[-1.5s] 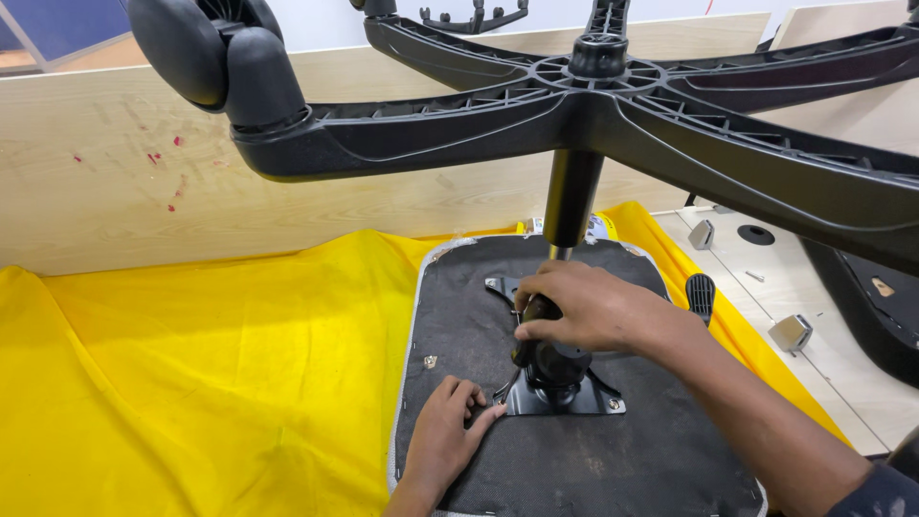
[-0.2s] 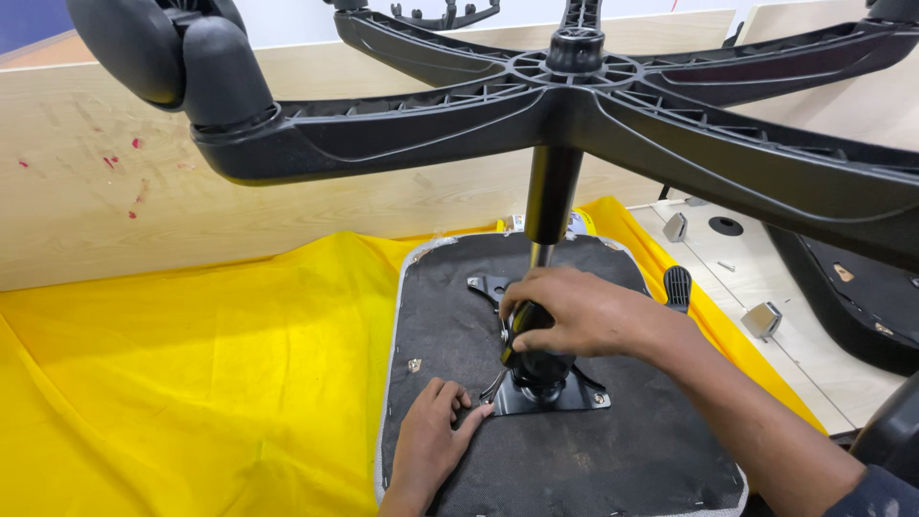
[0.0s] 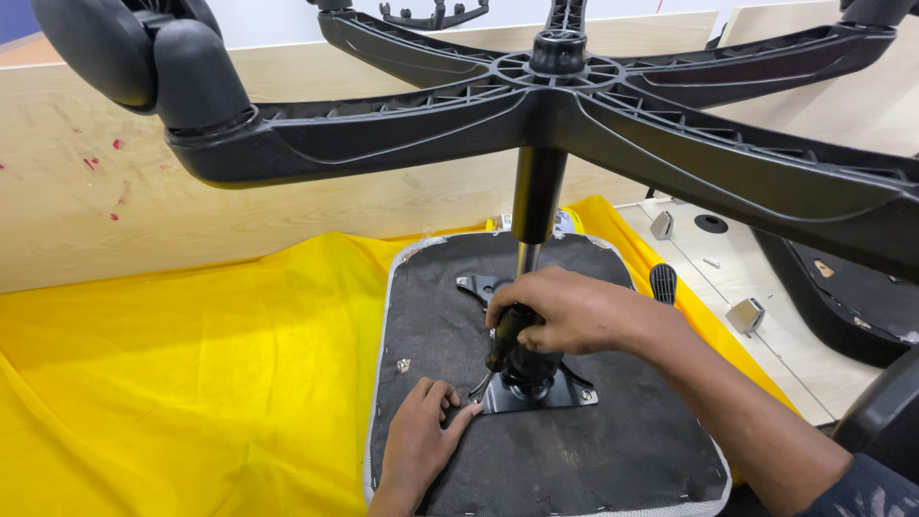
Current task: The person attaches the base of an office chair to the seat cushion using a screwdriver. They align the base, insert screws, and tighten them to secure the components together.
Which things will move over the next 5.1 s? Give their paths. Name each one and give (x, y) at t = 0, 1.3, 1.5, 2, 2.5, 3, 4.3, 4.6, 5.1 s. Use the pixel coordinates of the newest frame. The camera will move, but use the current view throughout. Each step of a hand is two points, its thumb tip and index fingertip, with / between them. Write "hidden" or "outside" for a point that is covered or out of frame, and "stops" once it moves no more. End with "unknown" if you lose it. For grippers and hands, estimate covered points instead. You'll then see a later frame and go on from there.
left hand: (478, 409)/(451, 406) (482, 414)/(456, 410) (482, 413)/(457, 408) (482, 412)/(456, 408) (482, 414)/(457, 408) (482, 414)/(456, 409) (491, 424)/(458, 409) stops
right hand: (519, 342)/(493, 318) (509, 365)/(484, 332) (500, 358)/(497, 321) (506, 350)/(512, 323) (488, 353)/(479, 317) (504, 356)/(486, 331) (512, 354)/(488, 324) (499, 365)/(484, 324) (491, 363)/(471, 323)

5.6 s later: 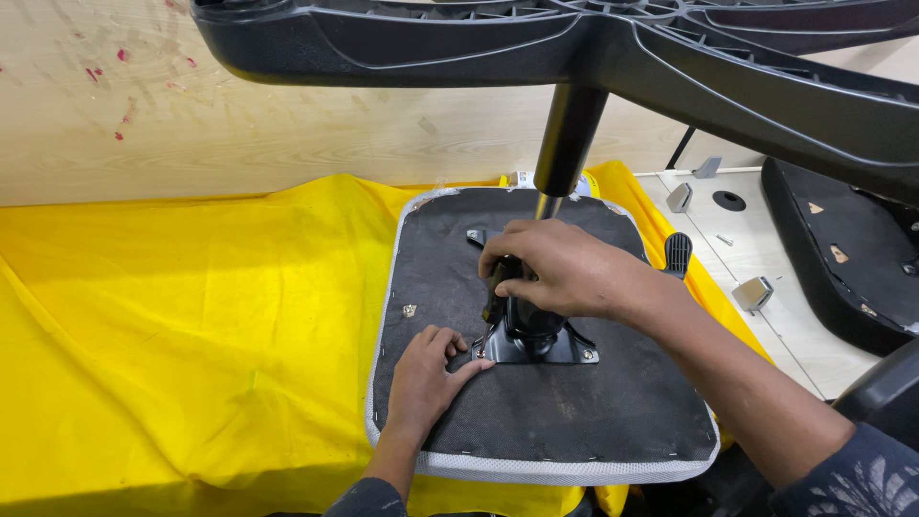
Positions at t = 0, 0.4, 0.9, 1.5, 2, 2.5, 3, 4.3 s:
right hand: (492, 296)/(488, 269) (504, 304)/(483, 269) (507, 288)/(507, 263) (504, 299)/(493, 265) (503, 302)/(509, 264) (504, 307)/(492, 268) (502, 318)/(492, 282) (502, 297)/(498, 265)

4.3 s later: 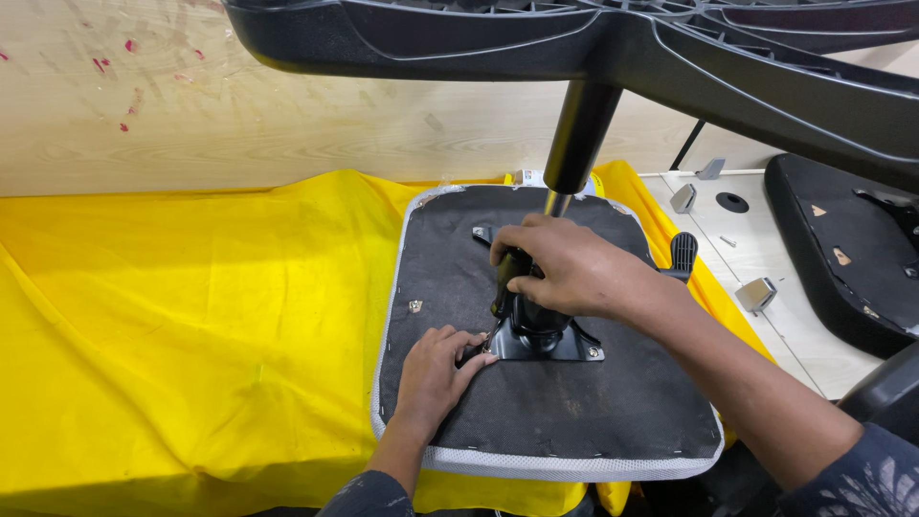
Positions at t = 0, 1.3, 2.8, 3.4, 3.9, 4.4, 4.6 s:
right hand: (509, 292)/(504, 260) (507, 287)/(516, 259) (508, 299)/(497, 270) (495, 299)/(513, 264) (490, 290)/(513, 264) (495, 296)/(509, 259) (507, 298)/(486, 268)

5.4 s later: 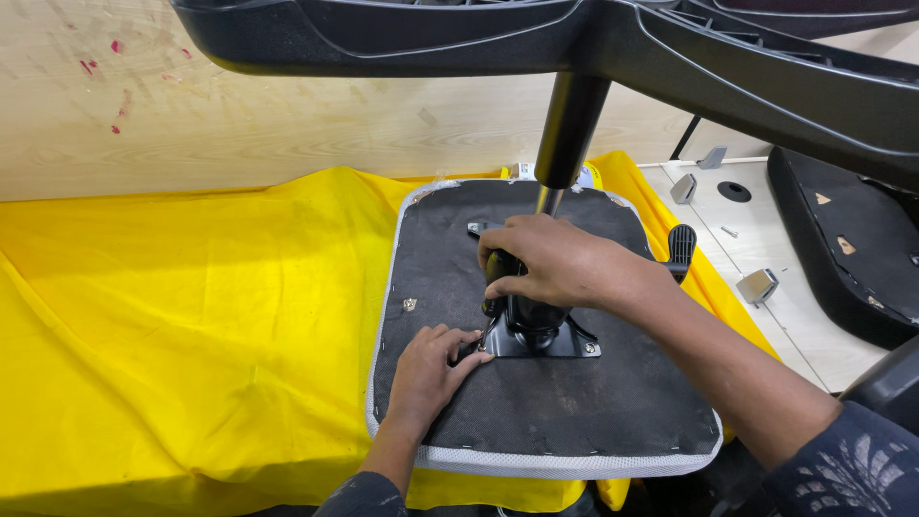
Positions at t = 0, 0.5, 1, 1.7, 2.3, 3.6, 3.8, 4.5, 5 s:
right hand: (496, 297)/(495, 268) (498, 292)/(501, 269) (491, 300)/(503, 269) (494, 314)/(488, 281) (501, 305)/(487, 277) (517, 298)/(489, 273) (490, 293)/(518, 269) (481, 290)/(510, 271) (498, 297)/(497, 271)

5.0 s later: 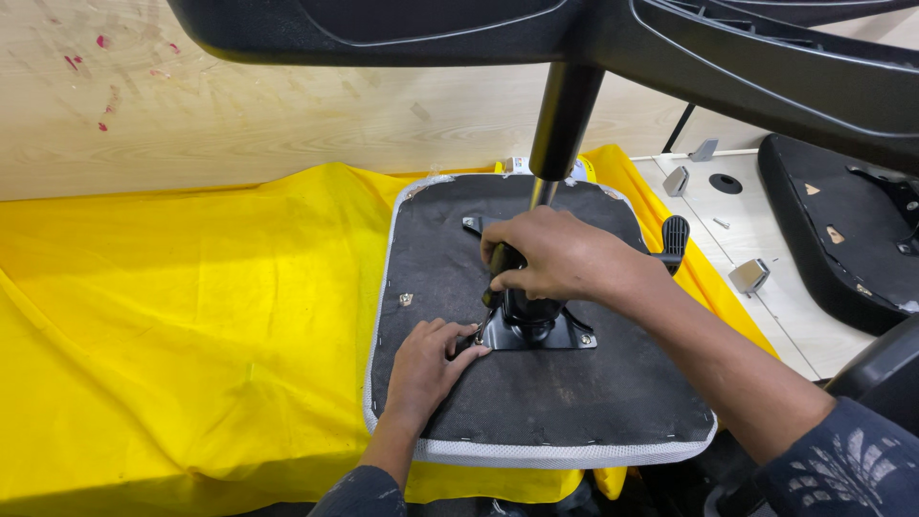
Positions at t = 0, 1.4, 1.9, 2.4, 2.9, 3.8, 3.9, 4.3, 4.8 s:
right hand: (498, 291)/(497, 264) (492, 295)/(479, 260) (477, 286)/(506, 260) (486, 294)/(488, 261) (498, 290)/(475, 268) (489, 295)/(476, 264) (487, 299)/(478, 262) (473, 292)/(497, 260) (489, 304)/(470, 275)

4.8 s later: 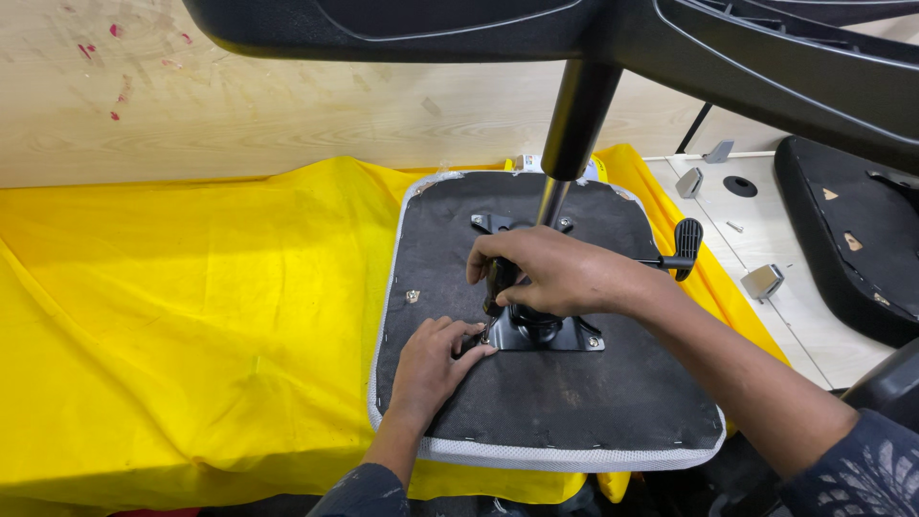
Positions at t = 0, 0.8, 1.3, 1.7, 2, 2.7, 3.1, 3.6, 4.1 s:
black-handled screwdriver: (497, 290) (485, 296) (490, 287) (486, 296) (492, 302) (496, 285) (496, 286) (432, 290) (507, 290)
right hand: (498, 302)/(479, 272) (485, 319)/(483, 290) (480, 305)/(502, 277) (505, 310)/(477, 298) (517, 299)/(471, 300) (510, 297)/(484, 275) (502, 302)/(491, 278) (439, 316)/(439, 292) (525, 297)/(503, 286)

